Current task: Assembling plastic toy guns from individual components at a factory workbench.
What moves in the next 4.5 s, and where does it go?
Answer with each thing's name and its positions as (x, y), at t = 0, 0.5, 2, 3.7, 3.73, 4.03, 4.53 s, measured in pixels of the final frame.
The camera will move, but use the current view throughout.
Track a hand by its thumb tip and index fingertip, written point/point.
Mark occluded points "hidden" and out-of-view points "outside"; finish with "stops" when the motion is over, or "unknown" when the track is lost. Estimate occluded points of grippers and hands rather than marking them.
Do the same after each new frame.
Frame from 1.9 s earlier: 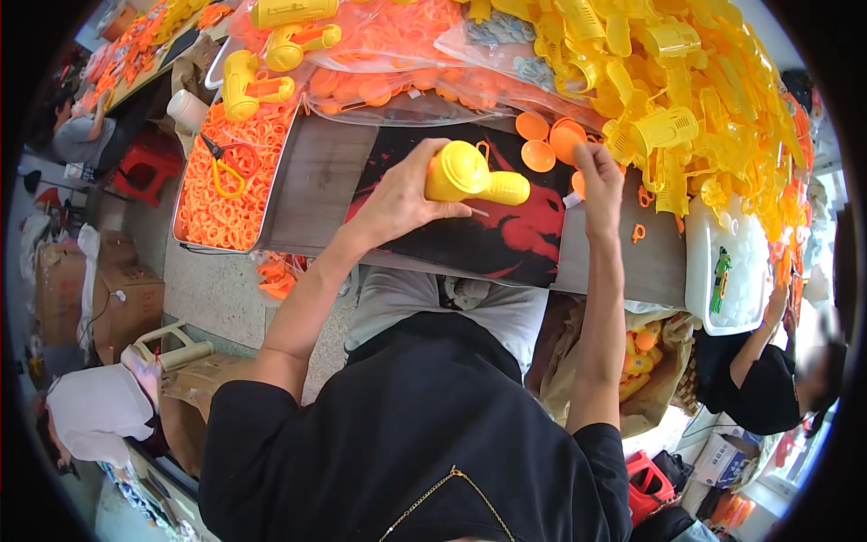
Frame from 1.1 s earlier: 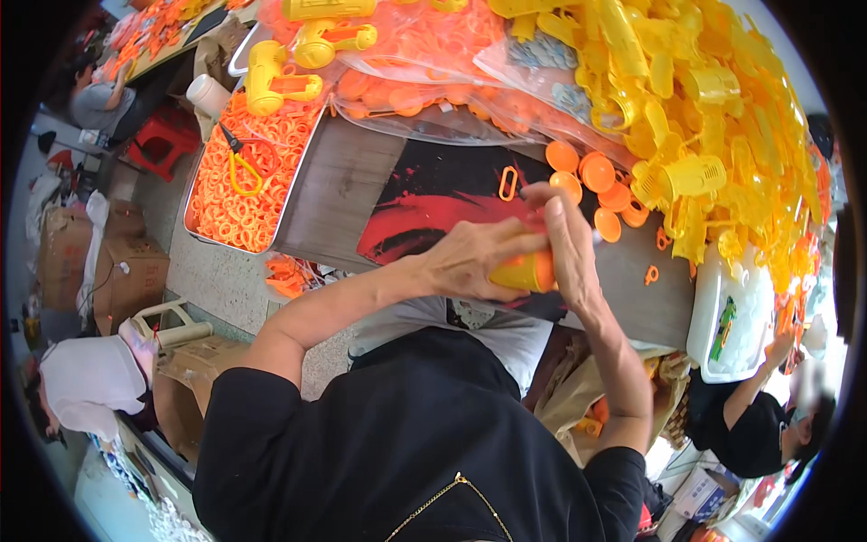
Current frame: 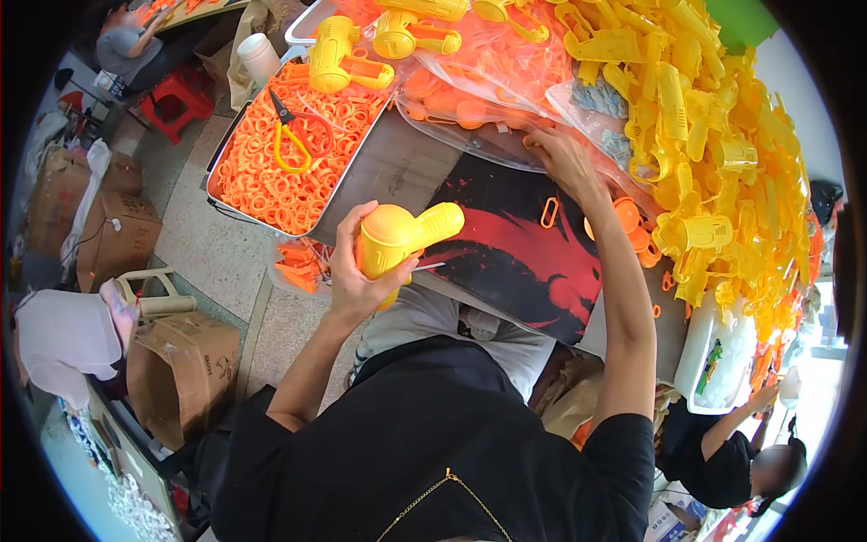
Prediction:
yellow toy gun: (396, 240) (399, 237) (511, 271) (459, 219) (460, 220) (479, 233) (519, 246)
orange nozzle ring: hidden hidden hidden (529, 210) (532, 214) (538, 249) hidden
left hand: (412, 259)/(370, 204) (415, 256)/(372, 201) (522, 307)/(536, 239) (484, 236)/(451, 158) (487, 239)/(457, 161) (505, 250)/(494, 183) (551, 266)/(531, 186)
right hand: (539, 143)/(536, 139) (520, 137)/(535, 146) (579, 236)/(532, 241) (522, 226)/(539, 203) (525, 230)/(543, 206) (538, 252)/(548, 240) (549, 251)/(555, 246)

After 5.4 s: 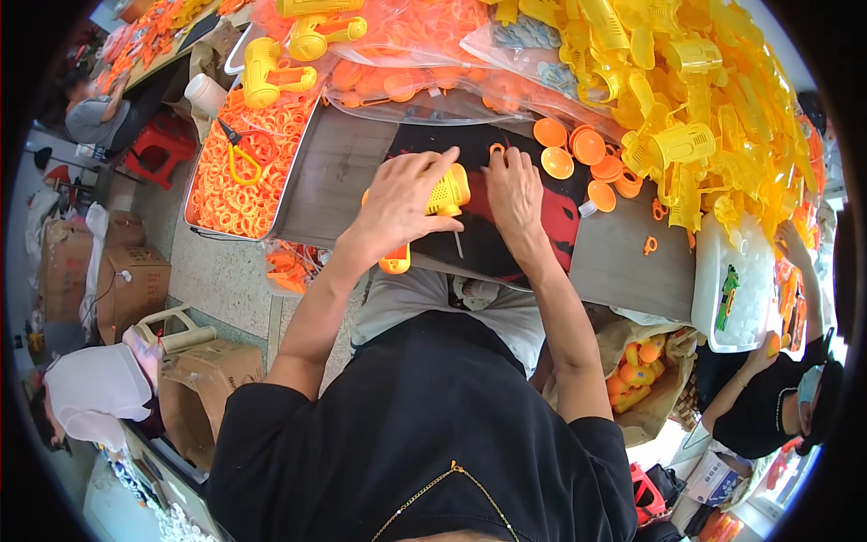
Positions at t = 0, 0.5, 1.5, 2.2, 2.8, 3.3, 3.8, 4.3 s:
yellow toy gun: (431, 201) (465, 207) (464, 213) (477, 208) stops
left hand: (451, 218)/(456, 155) (464, 217)/(466, 170) (452, 199)/(460, 180) (454, 200)/(457, 175) (533, 80)/(535, 78) (532, 70)/(537, 66) (533, 83)/(541, 77) (536, 104)/(538, 96)
right hand: (486, 166)/(499, 156) (484, 186)/(486, 175) (464, 190)/(467, 191) (555, 103)/(557, 88) (570, 103)/(570, 101) (584, 112)/(585, 111) (588, 115)/(591, 112) (570, 120)/(570, 113)

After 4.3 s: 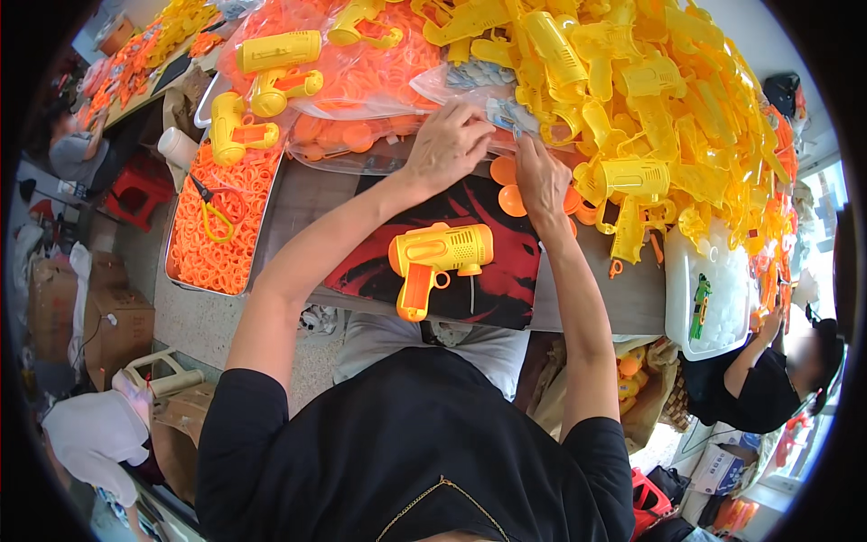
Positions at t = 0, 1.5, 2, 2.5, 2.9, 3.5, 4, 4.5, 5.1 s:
yellow toy gun: (438, 255) (436, 257) (434, 254) (429, 258) (431, 256) (433, 258) (428, 263) (422, 233) (421, 234)
blue printed label plate: (500, 119) (469, 244) (435, 246) (434, 248) (432, 249) (428, 249) (433, 262) hidden hidden
left hand: (488, 145)/(489, 136) (422, 262)/(420, 243) (419, 261)/(420, 244) (421, 263)/(421, 243) (419, 263)/(420, 243) (416, 270)/(428, 254) (381, 257)/(384, 226) (474, 271)/(466, 211) (334, 158)/(335, 155)
right hand: (525, 154)/(524, 147) (485, 248)/(496, 247) (458, 259)/(457, 239) (454, 271)/(435, 248) (464, 257)/(451, 232) (441, 242)/(442, 222) (446, 262)/(444, 226) (483, 213)/(443, 202) (444, 247)/(438, 213)

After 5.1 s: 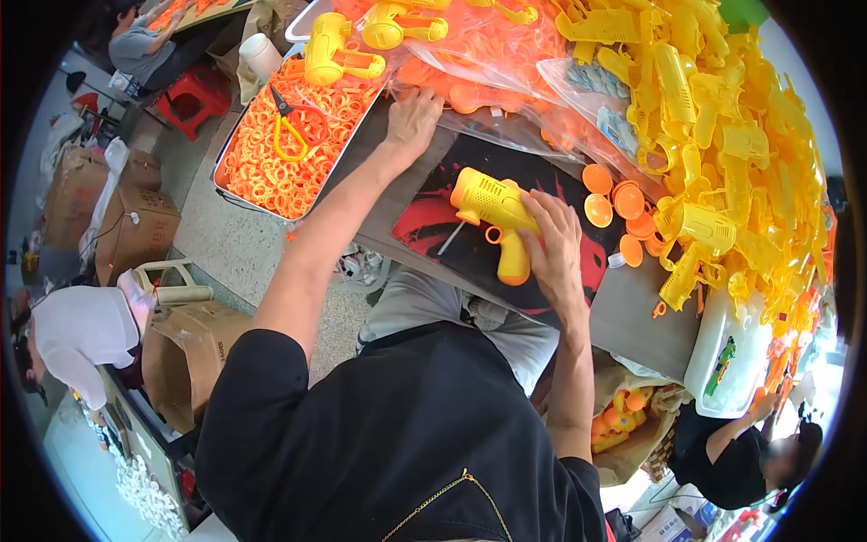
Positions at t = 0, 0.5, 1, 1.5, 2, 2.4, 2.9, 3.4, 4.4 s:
yellow toy gun: (504, 213) (508, 218) (506, 220) (524, 224) stops
orange oval loop: hidden (525, 204) (501, 195) hidden hidden hidden hidden hidden hidden
blue printed label plate: hidden hidden hidden hidden hidden hidden hidden (537, 152) (561, 200)
bunch of blue label plates: hidden hidden hidden hidden hidden hidden (601, 118) (567, 151) (540, 180)
left hand: (428, 112)/(429, 110) (497, 188)/(509, 176) (512, 206)/(512, 193) (519, 211)/(515, 192) (529, 221)/(522, 191) (530, 223)/(522, 192) (530, 224)/(524, 193) (543, 174)/(539, 145) (552, 207)/(556, 190)
right hand: (523, 232)/(528, 197) (526, 202)/(530, 195) (524, 205)/(529, 204) (622, 240)/(626, 233) (608, 147)/(610, 141) (611, 139)/(608, 124) (607, 127)/(611, 120) (592, 151)/(587, 154) (575, 205)/(576, 206)

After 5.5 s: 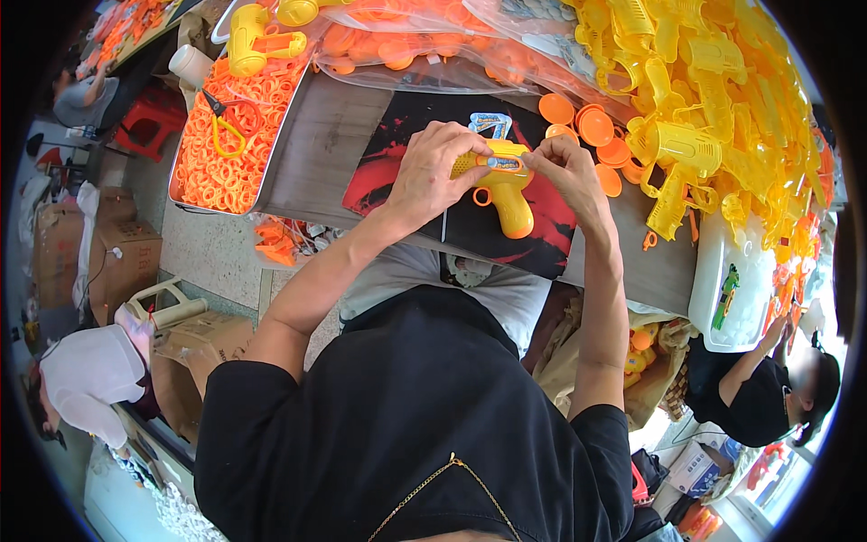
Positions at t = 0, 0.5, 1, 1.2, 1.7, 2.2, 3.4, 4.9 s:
yellow toy gun: outside outside outside outside outside outside outside (403, 126)
blue printed label plate: (503, 163) (498, 163) (499, 163) (505, 163) (497, 165) (489, 186) hidden hidden
left hand: (483, 172)/(483, 152) (485, 174)/(479, 156) (483, 173)/(482, 154) (484, 178)/(497, 162) (479, 181)/(496, 169) (474, 201)/(495, 155) (477, 170)/(490, 145) (421, 149)/(406, 100)
right hand: (525, 156)/(537, 163) (525, 184)/(521, 166) (526, 158)/(521, 144) (523, 160)/(521, 145) (515, 161)/(516, 149) (510, 191)/(520, 157) (574, 230)/(581, 218) (622, 195)/(628, 194)

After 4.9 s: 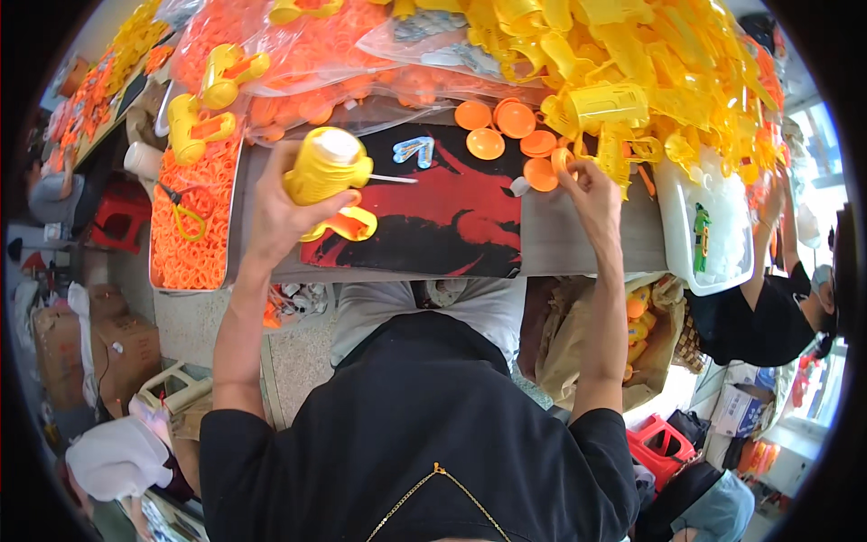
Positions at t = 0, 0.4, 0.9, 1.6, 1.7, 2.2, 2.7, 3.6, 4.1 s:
yellow toy gun: (329, 176) (405, 189) (431, 189) (437, 177) (439, 177) (439, 177) (444, 227) (326, 238) (329, 252)
round orange cap: (562, 163) (481, 207) (498, 159) (469, 161) (471, 161) (469, 162) (481, 231) hidden hidden
left hand: (347, 193)/(325, 153) (417, 217)/(398, 161) (444, 220)/(441, 147) (449, 212)/(445, 141) (450, 212)/(446, 140) (449, 214)/(446, 143) (441, 254)/(482, 196) (298, 226)/(322, 192) (284, 221)/(335, 200)
right hand: (562, 175)/(569, 172) (473, 219)/(475, 190) (500, 172)/(491, 139) (470, 188)/(457, 138) (471, 184)/(458, 136) (475, 176)/(466, 136) (508, 185)/(485, 147) (511, 162)/(514, 146) (560, 164)/(560, 156)

